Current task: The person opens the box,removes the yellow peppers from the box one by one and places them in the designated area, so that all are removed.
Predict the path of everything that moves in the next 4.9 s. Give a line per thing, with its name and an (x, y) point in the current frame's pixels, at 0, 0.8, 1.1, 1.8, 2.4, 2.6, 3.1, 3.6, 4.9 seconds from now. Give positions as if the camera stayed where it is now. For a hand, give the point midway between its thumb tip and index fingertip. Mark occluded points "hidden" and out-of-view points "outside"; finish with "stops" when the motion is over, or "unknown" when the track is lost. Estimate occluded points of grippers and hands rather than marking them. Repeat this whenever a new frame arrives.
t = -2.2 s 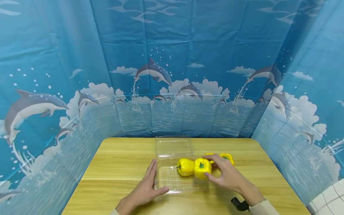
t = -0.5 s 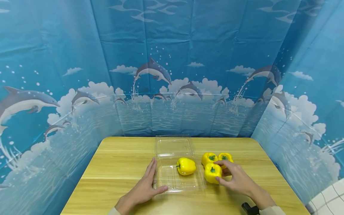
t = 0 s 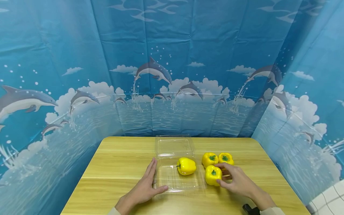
right hand: (219, 173) (221, 173) (221, 173) (223, 170) (224, 166) (222, 166) (217, 164) (210, 163) (187, 163)

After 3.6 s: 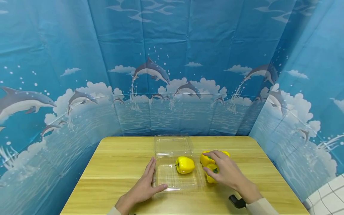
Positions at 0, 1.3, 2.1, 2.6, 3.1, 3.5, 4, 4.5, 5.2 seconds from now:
right hand: (208, 161) (185, 162) stops

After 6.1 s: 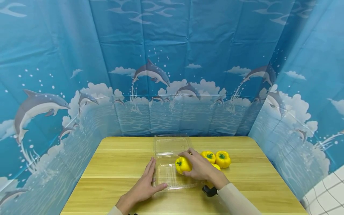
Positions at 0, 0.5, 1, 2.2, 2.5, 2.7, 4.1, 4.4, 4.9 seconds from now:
yellow bell pepper: (183, 165) (186, 164) (188, 162) (205, 156) (208, 155) (211, 154) (229, 159) (230, 163) (230, 168)
right hand: (186, 164) (188, 163) (190, 161) (207, 155) (211, 153) (214, 152) (231, 156) (233, 161) (234, 167)

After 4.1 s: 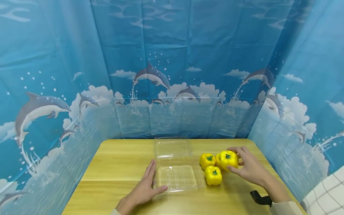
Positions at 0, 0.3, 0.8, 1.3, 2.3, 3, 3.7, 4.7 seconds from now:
yellow bell pepper: (229, 161) (230, 165) (231, 170) (230, 172) (230, 174) stops
right hand: (231, 158) (233, 163) (234, 168) (234, 171) (234, 173) (234, 174) (235, 173) (236, 169)

